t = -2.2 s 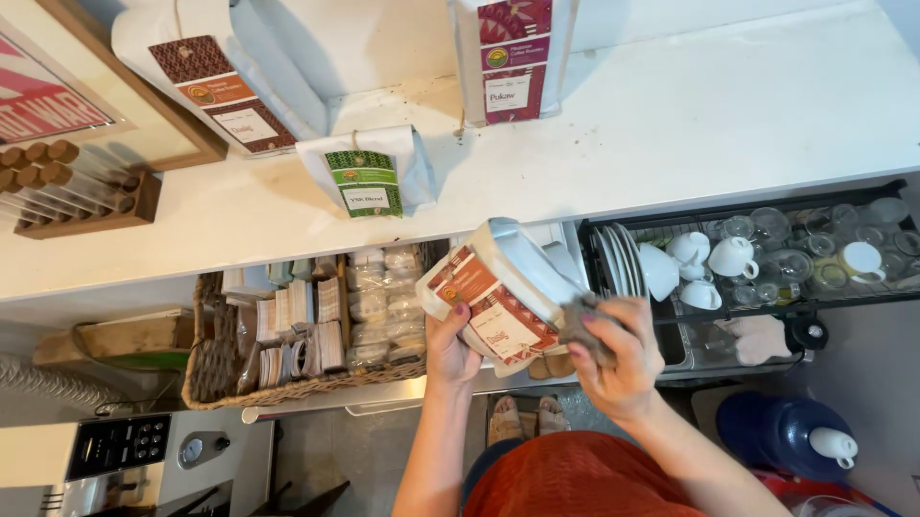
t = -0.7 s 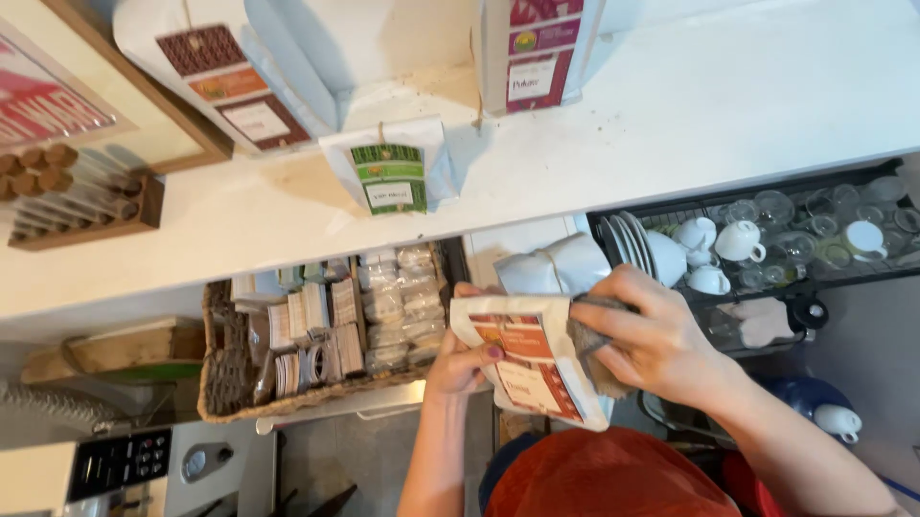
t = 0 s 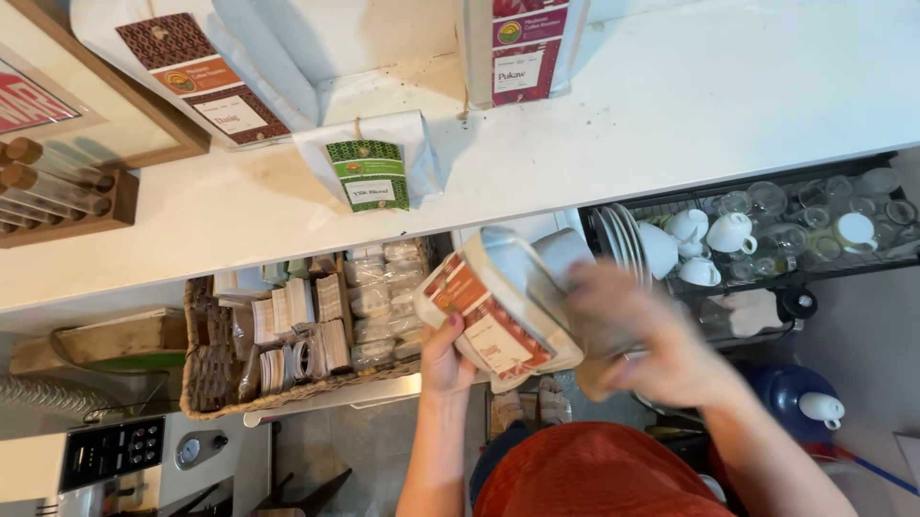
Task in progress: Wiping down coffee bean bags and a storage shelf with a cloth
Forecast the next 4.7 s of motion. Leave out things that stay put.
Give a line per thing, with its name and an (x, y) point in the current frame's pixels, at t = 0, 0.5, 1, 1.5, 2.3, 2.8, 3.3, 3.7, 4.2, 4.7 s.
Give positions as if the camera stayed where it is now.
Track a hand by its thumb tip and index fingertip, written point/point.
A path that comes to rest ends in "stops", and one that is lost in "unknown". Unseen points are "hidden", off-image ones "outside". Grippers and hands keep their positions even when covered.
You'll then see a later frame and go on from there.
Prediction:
small white coffee bag with orange label: (496, 310) (512, 267) (529, 253) (599, 239) (501, 301) (517, 310) (505, 324) (510, 302) (522, 291) (526, 306)
gray-brown cloth: (597, 345) (618, 324) (579, 342) (641, 335) (656, 379) (593, 334) (684, 346) (632, 332) (600, 316) (615, 332)
left hand: (468, 315)/(463, 291) (468, 267)/(484, 243) (486, 246)/(510, 224) (579, 353)/(529, 248) (482, 323)/(473, 281) (498, 307)/(519, 293) (484, 343)/(469, 291) (498, 308)/(473, 277) (554, 312)/(488, 285) (545, 331)/(476, 304)
right hand: (588, 376)/(576, 308) (622, 333)/(638, 307) (579, 363)/(553, 350) (652, 204)/(588, 219) (635, 322)/(594, 304) (583, 386)/(590, 339) (622, 383)/(641, 344) (606, 337)/(627, 323) (583, 300)/(603, 299) (618, 316)/(603, 300)

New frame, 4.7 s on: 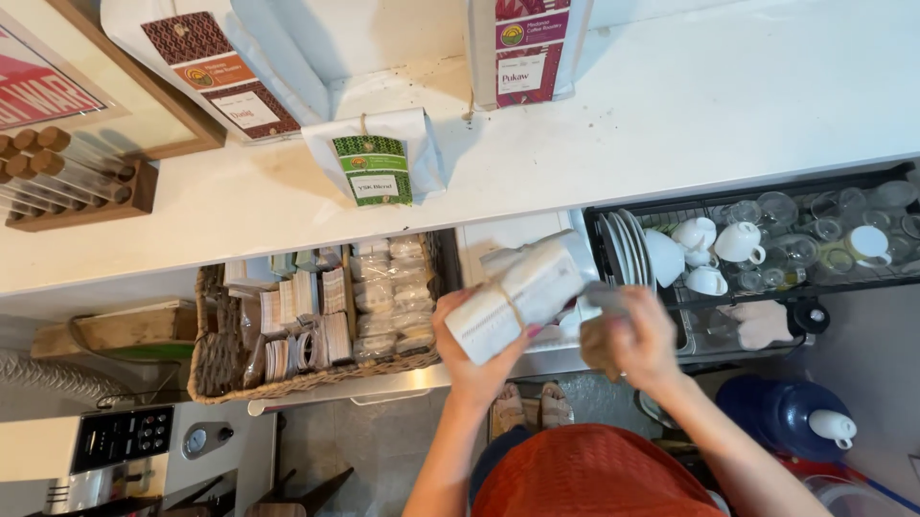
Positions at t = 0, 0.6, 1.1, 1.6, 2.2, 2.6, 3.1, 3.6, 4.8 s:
small white coffee bag with orange label: (515, 302) (556, 329) (619, 390) (608, 332) (804, 113) (805, 93) (793, 98) stops
gray-brown cloth: (604, 330) (610, 380) (606, 293) (623, 424) (722, 314) (733, 290) (689, 266) (550, 247) (595, 161)
small white coffee bag with red label: (548, 255) (548, 255) (548, 255) (548, 255) (548, 255) (548, 255) (548, 255) (522, 268) (538, 282)
left hand: (531, 325)/(464, 296) (546, 344)/(545, 352) (585, 417)/(568, 393) (587, 435)/(565, 352) (773, 159)/(739, 103) (771, 144)/(751, 68) (532, 287)/(482, 252) (551, 308)/(511, 268) (561, 337)/(514, 287)
right hand: (607, 315)/(592, 299) (610, 423)/(588, 388) (651, 304)/(585, 279) (653, 383)/(655, 294) (775, 297)/(747, 286) (757, 293)/(767, 270) (718, 259)/(723, 241) (561, 277)/(556, 247) (629, 169)/(617, 147)

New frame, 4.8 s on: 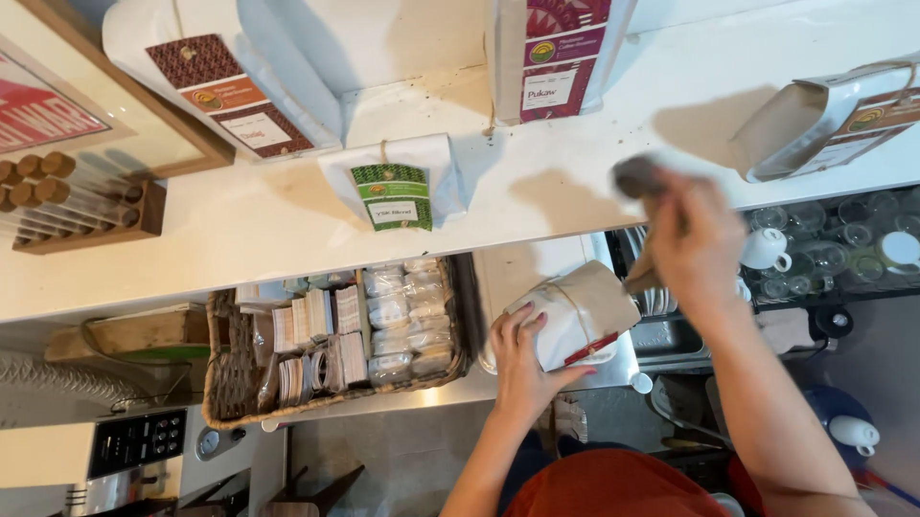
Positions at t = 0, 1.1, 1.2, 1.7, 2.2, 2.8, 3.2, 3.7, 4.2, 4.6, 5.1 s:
gray-brown cloth: (641, 194) (696, 80) (696, 81) (673, 84) (550, 145) (667, 160) (541, 192) (536, 208) (536, 208) (536, 208) (522, 192)
large white coffee bag: (558, 55) (574, 1) (572, 5) (591, 8) (592, 6) (593, 3) (645, 13) (635, 33) (613, 47) (616, 50) (625, 60)
purple Pukaw label tag with twine: (559, 59) (559, 59) (566, 50) (601, 47) (623, 30) (653, 8) (757, 52) stops
left hand: (594, 370)/(543, 317) outside outside outside unknown
right hand: (674, 198)/(661, 174) (663, 58)/(675, 32) (661, 61)/(673, 37) (625, 74)/(634, 45) (500, 128)/(500, 109) (631, 172)/(629, 136) (491, 208)/(485, 196) (694, 136)/(688, 108) (693, 133)/(693, 128) (701, 129)/(700, 134) (525, 255)/(535, 210)

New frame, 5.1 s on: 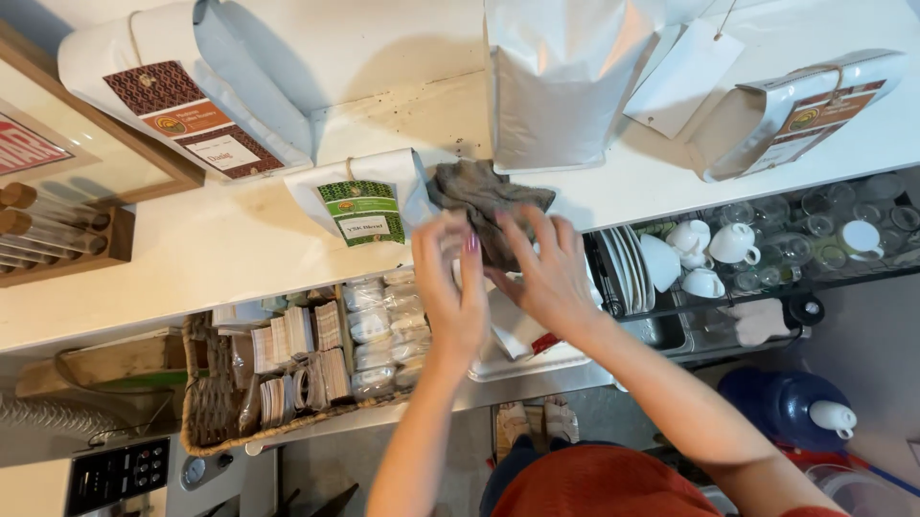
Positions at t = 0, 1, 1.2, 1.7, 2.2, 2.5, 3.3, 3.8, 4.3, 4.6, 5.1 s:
gray-brown cloth: (486, 204) (614, 197) (601, 199) (631, 153) outside (631, 17) (678, 153) (634, 177) (592, 102) (616, 82) (590, 95)
large white coffee bag: (563, 79) (572, 68) (578, 57) (626, 10) (617, 53) (615, 36) (613, 125) (622, 122) (632, 169) (628, 159) (633, 161)
left hand: (469, 234)/(463, 207) (551, 147)/(468, 80) (555, 109)/(486, 49) (579, 91)/(530, 36) outside (592, 46)/outside (543, 142)/(574, 163) (561, 172)/(580, 180) (602, 188)/(575, 188) (592, 186)/(576, 191) (593, 186)/(574, 190)
right hand: (492, 264)/(498, 221) (604, 142)/(652, 81) (592, 122)/(633, 73) (674, 74)/(729, 33) outside outside (688, 118)/(711, 87) (543, 181)/(549, 145) (578, 121)/(560, 101) (556, 45)/(552, 59) (582, 100)/(570, 75)

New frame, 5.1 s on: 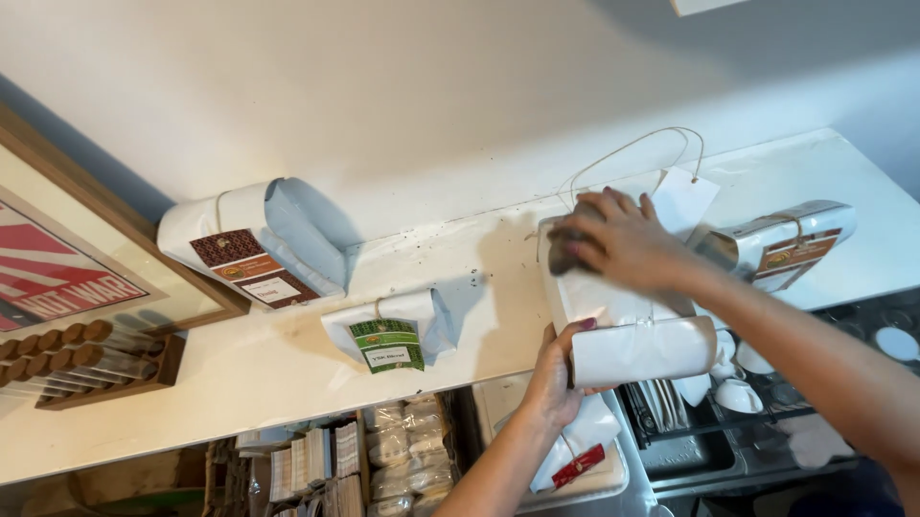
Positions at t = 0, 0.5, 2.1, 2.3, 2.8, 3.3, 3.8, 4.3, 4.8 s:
gray-brown cloth: (582, 241) (616, 218) (552, 347) (636, 394) (768, 427) (742, 319) (785, 330) (633, 369) (627, 436)
large white coffee bag: (624, 304) (613, 304) (599, 468) (553, 425) (687, 346) (683, 260) (685, 233) (611, 249) (537, 307)
left hand: (592, 322)/(578, 320) (596, 340)/(566, 321) outside (523, 509)/(526, 451) (592, 349)/(667, 399) (673, 342)/(591, 276) (677, 301)/(602, 205) (616, 297)/(577, 270) (510, 364)/(526, 326)
right hand: (575, 248)/(563, 226) (621, 227)/(607, 208) (551, 371)/(508, 393) (647, 408)/(570, 393) (716, 397)/(787, 311) (712, 255)/(765, 249) (826, 312)/(797, 283) (618, 382)/(627, 368) (522, 375)/(658, 387)

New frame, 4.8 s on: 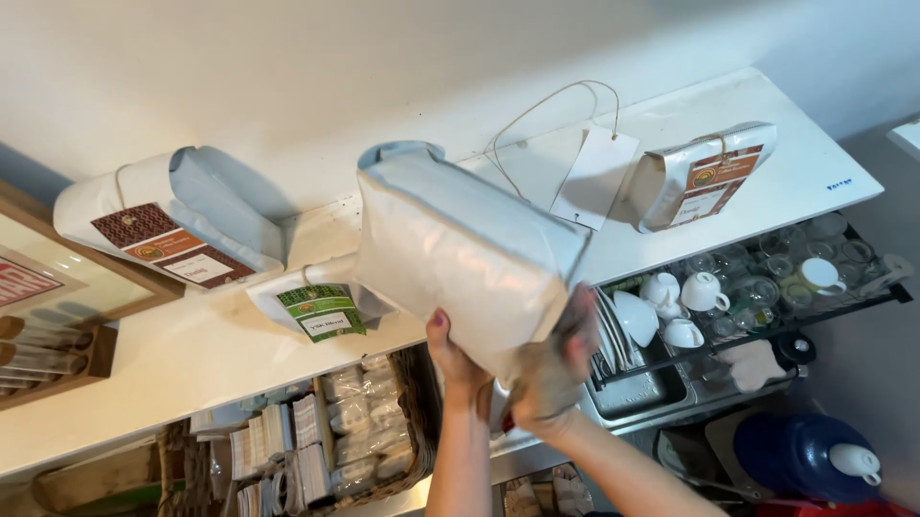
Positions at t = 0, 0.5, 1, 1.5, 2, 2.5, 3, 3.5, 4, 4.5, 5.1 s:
small white coffee bag with orange label: (701, 177) (701, 177) (701, 177) (701, 177) (701, 177) (701, 177) (701, 177) (701, 177) (699, 175) (753, 117) (723, 147)
gray-brown cloth: (546, 371) (590, 365) (494, 332) (572, 458) (650, 372) (586, 349) (622, 460) (557, 413) (738, 192) (759, 184) (551, 349)
large white coffee bag: (467, 258) (459, 300) (461, 350) (463, 373) (513, 382) (476, 400) (461, 380) (472, 333) (561, 219) (638, 146) (623, 180)
left hand: (441, 316)/(459, 278) (443, 358)/(452, 308) (454, 401)/(454, 327) (477, 436)/(452, 369) (477, 422)/(396, 342) (445, 454)/(467, 401) (448, 498)/(461, 450) (485, 418)/(462, 378) (616, 284)/(505, 251) (679, 205)/(600, 186) (541, 388)/(518, 344)
right hand: (448, 324)/(573, 322) (557, 399)/(574, 330) (537, 345)/(478, 269) (610, 496)/(557, 436) (605, 440)/(574, 346) (586, 319)/(565, 279) outside/(639, 439) (573, 433)/(549, 378) (689, 194)/(739, 136) (738, 156)/(791, 113) (547, 326)/(547, 318)

